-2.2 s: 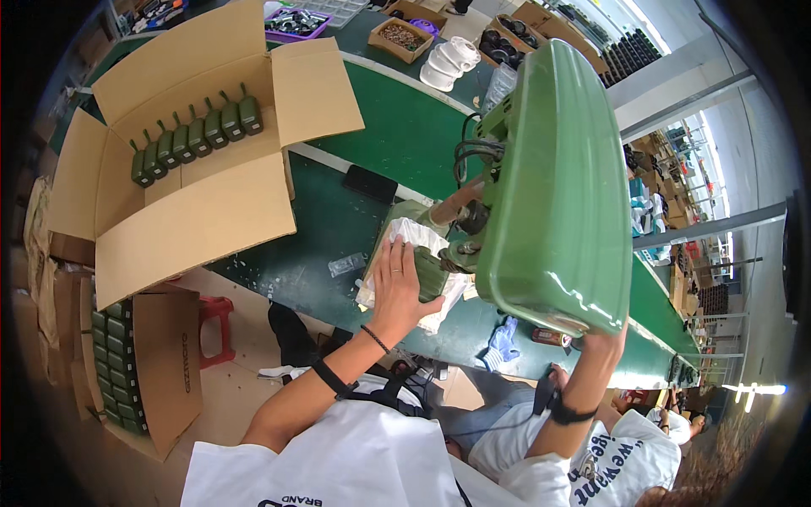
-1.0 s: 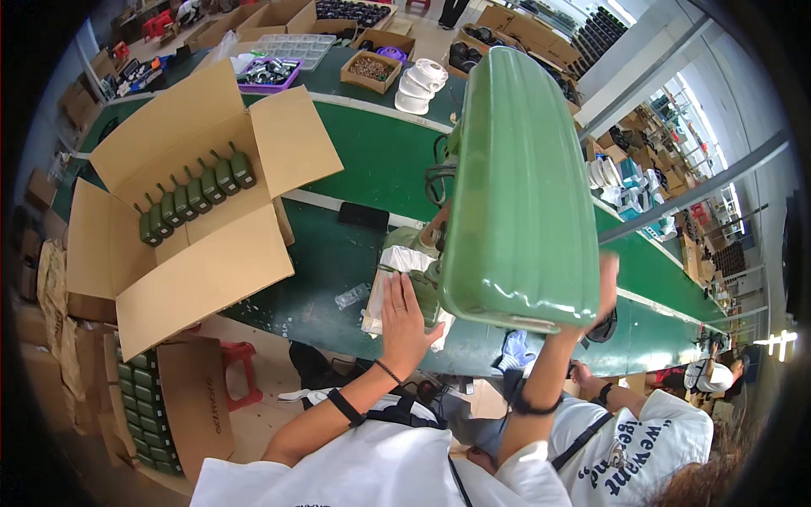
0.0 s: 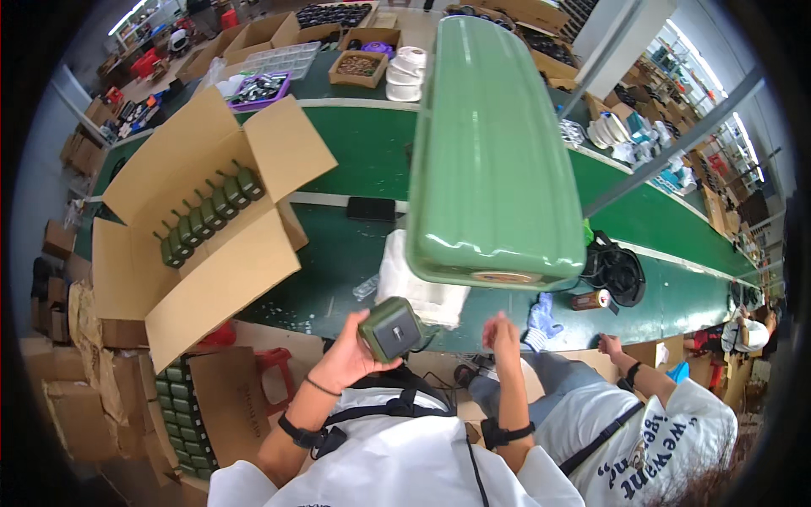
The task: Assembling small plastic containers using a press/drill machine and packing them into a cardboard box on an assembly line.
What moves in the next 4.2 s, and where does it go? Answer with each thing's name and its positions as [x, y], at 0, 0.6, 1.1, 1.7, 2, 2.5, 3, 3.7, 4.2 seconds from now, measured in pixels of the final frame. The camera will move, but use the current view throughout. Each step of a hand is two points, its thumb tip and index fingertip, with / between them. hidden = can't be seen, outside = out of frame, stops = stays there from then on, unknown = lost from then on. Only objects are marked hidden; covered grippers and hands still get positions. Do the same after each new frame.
green plastic case with loop strap: [390, 330] [224, 382] [187, 364] [201, 344] [198, 332] [228, 341] [184, 265] [260, 173] [266, 179]
left hand: [365, 313]/[393, 316] [258, 438]/[220, 372] [218, 418]/[187, 357] [231, 387]/[212, 337] [231, 374]/[215, 329] [249, 378]/[235, 327] [198, 307]/[189, 254] [264, 187]/[263, 163] [273, 191]/[270, 167]
right hand: [497, 314]/[483, 330] [327, 316]/[333, 303] [319, 311]/[322, 302] [260, 364]/[267, 355] [253, 364]/[249, 357] [268, 367]/[265, 347] [337, 322]/[342, 322] [248, 250]/[251, 225] [247, 267]/[253, 244]

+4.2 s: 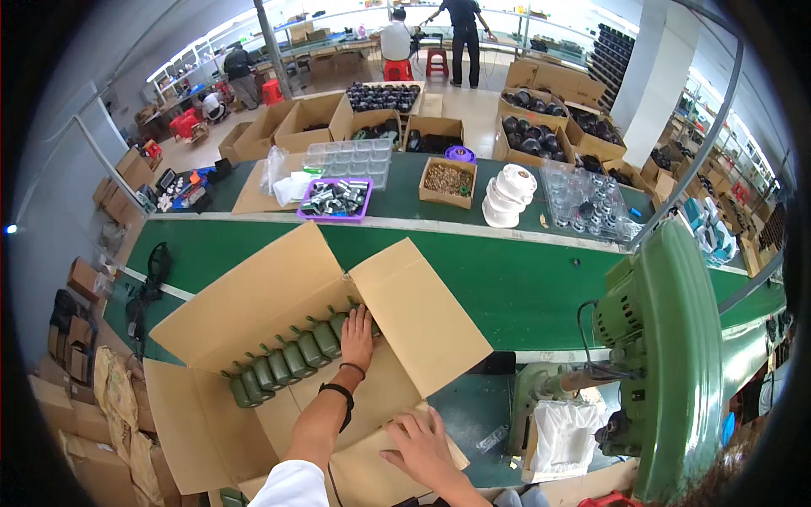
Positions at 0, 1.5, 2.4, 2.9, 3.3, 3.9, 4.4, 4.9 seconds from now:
green plastic case: hidden outside outside [433, 479] [459, 420] [461, 417] hidden hidden
green plastic case: hidden outside outside [473, 433] [482, 386] [484, 400] stops
left hand: [372, 335]/[370, 310] outside outside [438, 489]/[415, 460] [463, 426]/[446, 399] [463, 439]/[439, 412] outside outside
right hand: [387, 453]/[393, 430] outside outside [452, 451]/[483, 422] [466, 400]/[504, 377] [465, 439]/[495, 420] outside outside

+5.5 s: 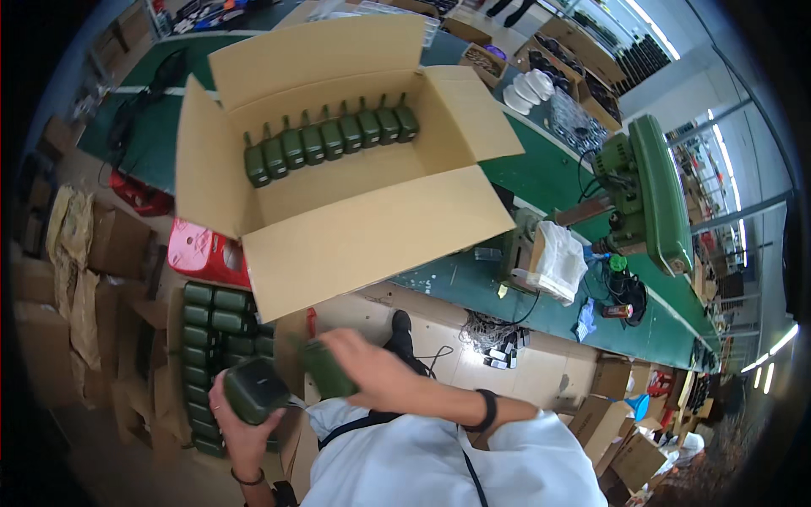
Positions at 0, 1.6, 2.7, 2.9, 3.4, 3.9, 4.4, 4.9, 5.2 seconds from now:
green plastic case: [255, 389] hidden [430, 253] stops
green plastic case: [327, 369] hidden [459, 237] stops
green plastic case: hidden [221, 333] [448, 306] [466, 284] [466, 273] stops
green plastic case with loop strap: hidden hidden hidden hidden hidden [508, 313] [544, 302] hidden hidden
left hand: [282, 410]/[226, 372] [253, 336]/[230, 321] [439, 332]/[448, 282] [455, 303]/[470, 263] [447, 297]/[459, 254] [505, 339]/[528, 282] [542, 326]/[551, 292] [545, 282]/[546, 259] [530, 282]/[536, 263]
right hand: [349, 389]/[326, 334] [449, 301]/[477, 282] [461, 262]/[484, 241] [475, 266]/[490, 248] [479, 282]/[496, 272] [495, 320]/[499, 295] [554, 311]/[554, 299] [560, 277]/[559, 270] [545, 291]/[546, 283]

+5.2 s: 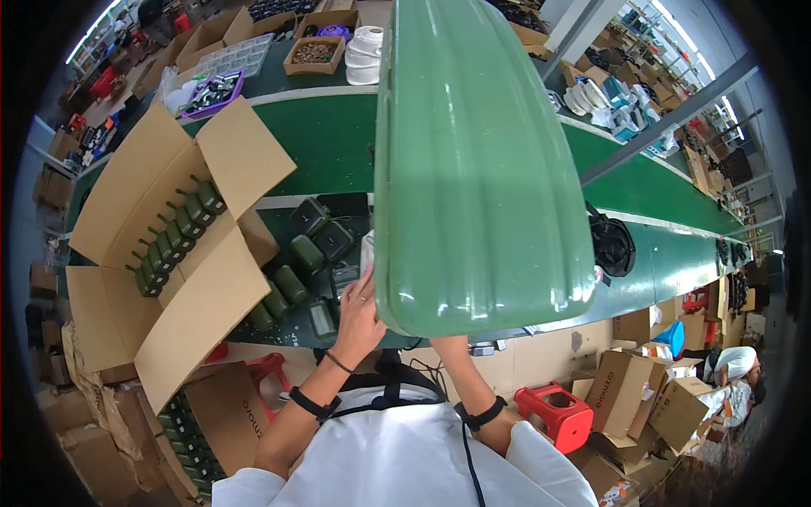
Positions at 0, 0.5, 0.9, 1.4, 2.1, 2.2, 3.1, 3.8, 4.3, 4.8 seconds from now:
green plastic case with loop strap: hidden hidden [413, 273] [414, 275] [418, 282] [419, 281] [408, 323] [357, 391] [272, 454] [269, 433]
left hand: [387, 313]/[390, 287] [432, 298]/[385, 257] [433, 290]/[384, 251] [435, 291]/[382, 251] [438, 297]/[388, 254] [438, 297]/[388, 254] [387, 310]/[408, 306] [375, 427]/[341, 355] outside/[244, 428] [301, 470]/[241, 410]
right hand: [425, 311]/[426, 300] [519, 257]/[523, 239] [535, 225]/[533, 207] [587, 234]/[573, 222] [500, 237]/[494, 228] [501, 237]/[497, 226] [516, 251]/[493, 263] [391, 364]/[390, 347] [344, 321]/[322, 283] [332, 342]/[326, 324]

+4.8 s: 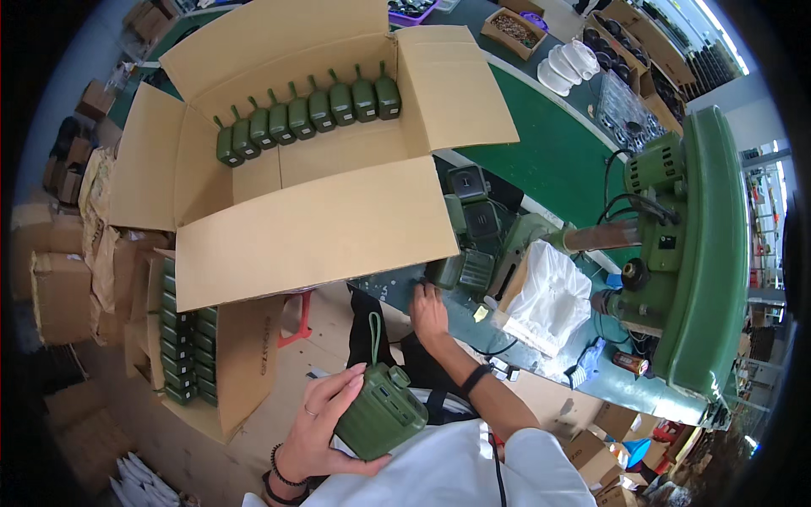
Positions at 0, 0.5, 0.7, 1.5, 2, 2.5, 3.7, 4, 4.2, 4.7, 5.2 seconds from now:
thin wooden pick: hidden hidden hidden [514, 376] [547, 429] [551, 432] hidden hidden hidden hidden hidden
green plastic case with loop strap: [378, 413] [386, 421] [401, 423] [480, 450] [503, 435] [521, 440] [236, 226] [218, 158] [228, 175] [228, 181] [230, 181]
left hand: [387, 458]/[362, 380] [390, 462]/[372, 392] [402, 463]/[391, 395] [465, 476]/[487, 432] [484, 457]/[517, 412] [500, 458]/[539, 418] [255, 267]/[219, 186] [227, 170]/[224, 137] [242, 188]/[245, 162] [237, 190]/[245, 170] [277, 188]/[276, 145]
right hand: [416, 309]/[418, 289] [419, 325]/[425, 298] [420, 306]/[427, 295] [510, 389]/[524, 358] [562, 426]/[567, 412] [565, 430]/[568, 422] [432, 323]/[432, 319] [423, 309]/[423, 307] [431, 313]/[432, 312] [429, 305]/[433, 305] [428, 300]/[431, 294]

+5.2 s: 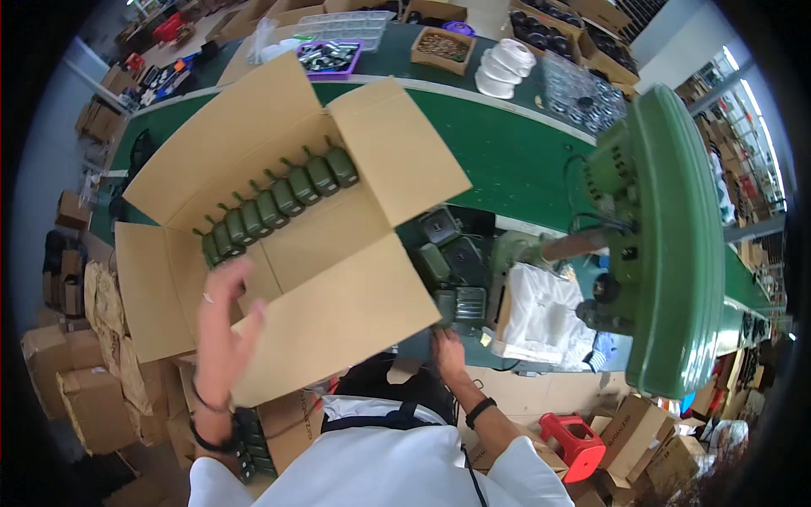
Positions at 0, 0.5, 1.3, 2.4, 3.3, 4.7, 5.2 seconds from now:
green plastic case: [445, 305] [442, 307] [534, 358] [546, 315] [550, 322] [555, 314] [528, 357]
left hand: [273, 307]/[259, 271] [430, 323]/[443, 283] [523, 380]/[547, 327] [553, 332]/[531, 284] [555, 336]/[532, 290] [557, 328]/[532, 294] [508, 338]/[526, 338]
right hand: [437, 338]/[439, 332] [475, 385]/[479, 378] [540, 370]/[552, 347] [668, 273]/[658, 259] [607, 310]/[596, 308] [611, 305]/[596, 312] [591, 345]/[579, 353]

